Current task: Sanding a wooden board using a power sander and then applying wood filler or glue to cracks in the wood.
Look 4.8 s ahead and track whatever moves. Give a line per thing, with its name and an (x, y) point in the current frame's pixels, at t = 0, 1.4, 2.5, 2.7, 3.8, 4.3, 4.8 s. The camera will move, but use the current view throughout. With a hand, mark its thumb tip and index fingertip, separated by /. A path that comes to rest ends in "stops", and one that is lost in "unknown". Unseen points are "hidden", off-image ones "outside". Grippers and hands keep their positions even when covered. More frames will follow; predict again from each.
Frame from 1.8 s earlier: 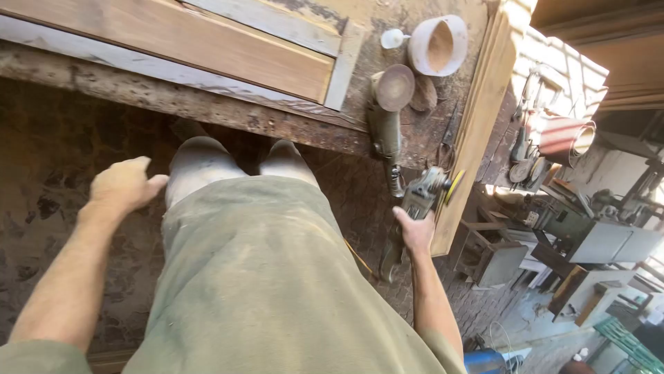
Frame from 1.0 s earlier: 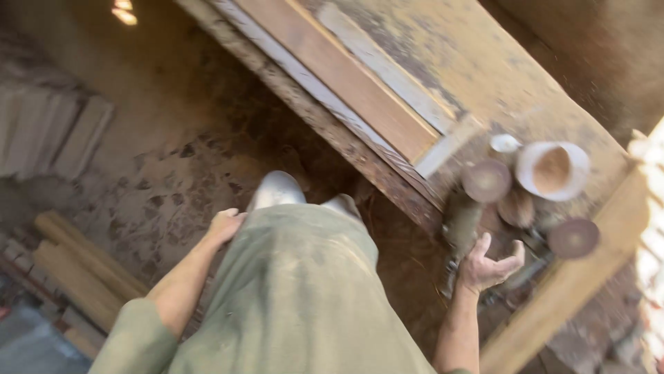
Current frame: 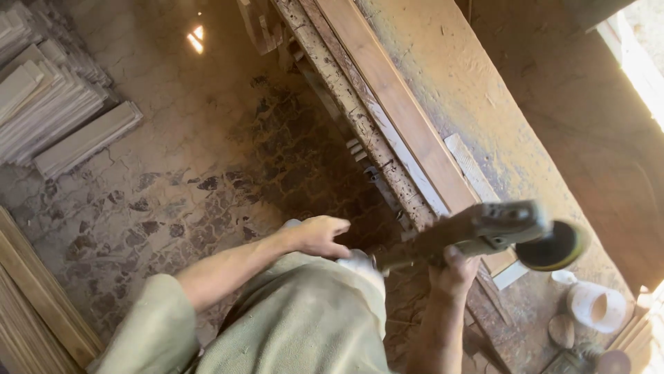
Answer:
olive disc sander with silver head: (467, 234) (435, 167) (427, 193) (436, 204) (418, 176) (409, 153) (461, 227)
left hand: (348, 255)/(338, 240) (380, 171)/(363, 167) (370, 236)/(360, 222) (381, 237)/(370, 221) (365, 210)/(352, 194) (392, 165)/(377, 169) (454, 231)/(432, 227)
right hand: (440, 239)/(458, 217) (430, 163)/(427, 154) (425, 186)/(419, 181) (428, 197)/(426, 194) (414, 172)/(412, 168) (393, 154)/(398, 154) (456, 229)/(445, 217)

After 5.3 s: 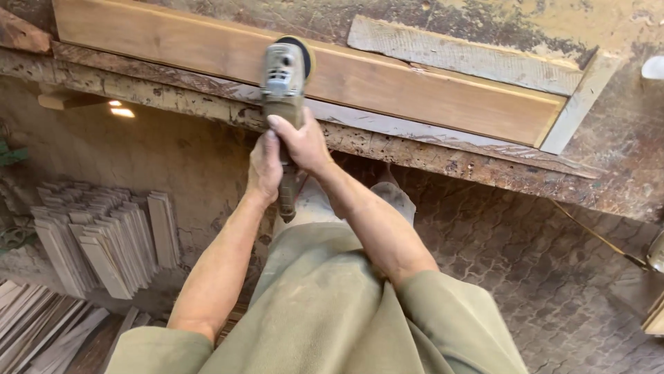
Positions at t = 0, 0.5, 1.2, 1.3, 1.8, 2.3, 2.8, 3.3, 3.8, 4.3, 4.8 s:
olive disc sander with silver head: (282, 106) (469, 142) (508, 147) (511, 146) (482, 154) (478, 162) (376, 145) (387, 156) (495, 151) (182, 72) (77, 58)
left hand: (271, 131)/(282, 129) (453, 162)/(434, 164) (495, 164)/(474, 164) (497, 164)/(472, 166) (463, 173)/(447, 177) (462, 166)/(461, 177) (361, 168)/(355, 171) (376, 178)/(366, 181) (486, 173)/(456, 166) (160, 95)/(188, 108) (57, 84)/(93, 94)
right hand: (265, 118)/(283, 114) (456, 153)/(457, 143) (500, 152)/(496, 145) (505, 151)/(501, 141) (470, 161)/(472, 152) (455, 168)/(456, 163) (353, 149)/(359, 146) (370, 165)/(375, 157) (503, 163)/(482, 142) (169, 86)/(175, 86) (60, 71)/(76, 62)

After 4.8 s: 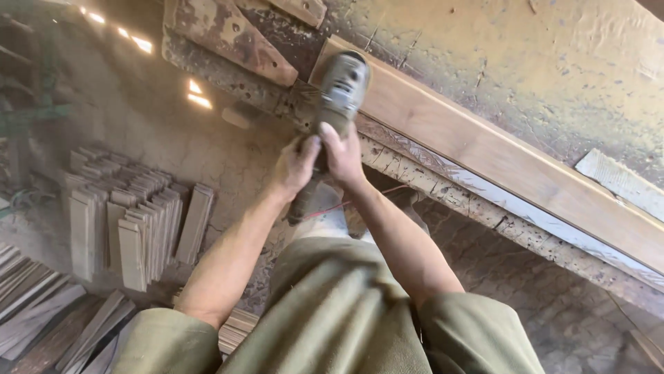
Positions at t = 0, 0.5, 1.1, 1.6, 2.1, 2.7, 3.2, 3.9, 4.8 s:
olive disc sander with silver head: (334, 114) (338, 121) outside (570, 221) (331, 112) (428, 183) (658, 294) (417, 165) (309, 116)
left hand: (321, 139)/(321, 143) (333, 147)/(332, 150) outside/(631, 284) (583, 251)/(531, 227) (320, 140)/(325, 148) (423, 207)/(406, 202) outside/(633, 299) (405, 192)/(389, 189) (300, 143)/(303, 147)
right hand: (316, 123)/(323, 113) (316, 129)/(326, 121) outside/(643, 267) (563, 223)/(536, 206) (318, 124)/(322, 112) (416, 191)/(415, 181) (657, 305)/(639, 278) (402, 177)/(393, 177) (300, 129)/(301, 118)

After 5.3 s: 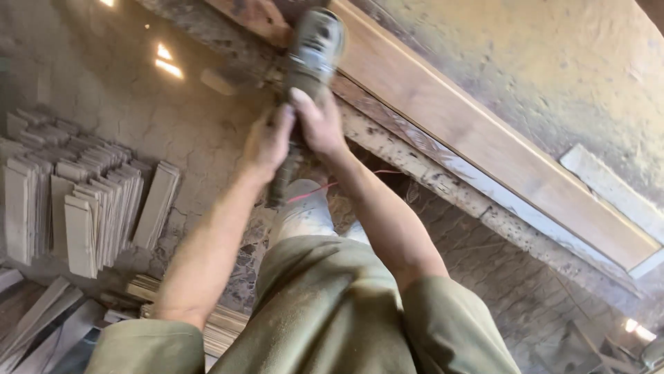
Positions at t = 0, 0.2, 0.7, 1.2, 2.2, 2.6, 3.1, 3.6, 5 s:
olive disc sander with silver head: (305, 81) (337, 113) (583, 253) (598, 275) (406, 164) (309, 110) (494, 222) outside (568, 242)
left hand: (299, 109)/(299, 119) (313, 132)/(318, 140) (559, 260)/(519, 243) (596, 291)/(549, 266) (390, 183)/(371, 182) (299, 136)/(296, 139) (462, 231)/(439, 223) (658, 313)/(612, 289) (535, 248)/(506, 238)
right hand: (290, 93)/(291, 84) (309, 117)/(317, 108) (544, 235)/(524, 245) (568, 265)/(549, 242) (393, 168)/(381, 169) (293, 126)/(305, 119) (461, 219)/(459, 209) (632, 293)/(618, 271) (531, 231)/(524, 220)

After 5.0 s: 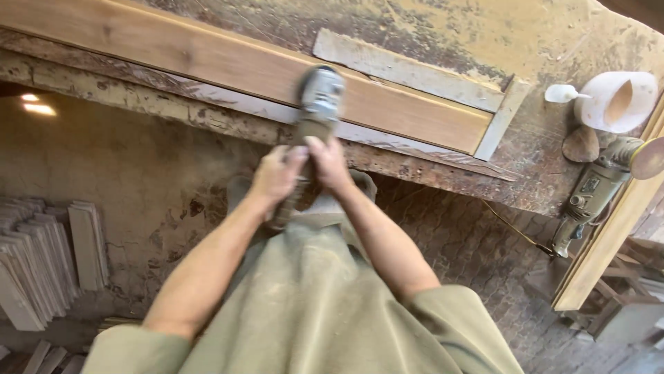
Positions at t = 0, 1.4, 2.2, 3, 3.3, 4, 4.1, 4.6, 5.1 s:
olive disc sander with silver head: (312, 130) (535, 205) (538, 185) (544, 201) stops
long smooth wooden board: (244, 64) (244, 64) (344, 99) (218, 187) (252, 276) (222, 308) (209, 301) (135, 218) outside
left hand: (309, 151)/(302, 154) (381, 272)/(370, 259) (318, 77)/(293, 51) (276, 155)/(237, 165) (243, 250)/(246, 259) (300, 336)/(280, 332) (294, 334)/(274, 331) (210, 288)/(191, 286) outside
right hand: (306, 136)/(305, 128) (506, 216)/(545, 198) (515, 186)/(559, 192) (472, 209)/(501, 198) (298, 243)/(294, 237) (181, 303)/(189, 289) (164, 297)/(173, 289) (83, 161)/(102, 156) (29, 137)/(37, 122)

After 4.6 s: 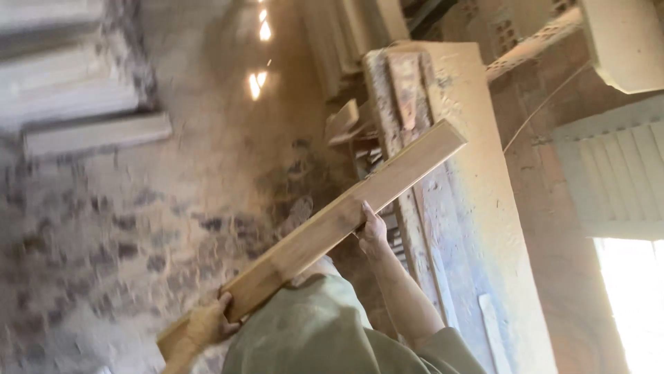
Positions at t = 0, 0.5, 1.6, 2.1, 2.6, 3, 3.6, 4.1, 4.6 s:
long smooth wooden board: (316, 237) (370, 103) hidden hidden hidden hidden hidden hidden hidden
long yellowish wooden board: outside outside outside outside outside outside outside outside (449, 360)
left hand: (243, 320)/(230, 299) (317, 136)/(312, 121) (513, 322)/(499, 303) (336, 321)/(336, 307) (380, 364)/(378, 355) outside/(342, 363) outside outside outside
right hand: (367, 205)/(361, 206) (362, 170)/(366, 169) (209, 363)/(197, 368) outside outside outside outside outside outside

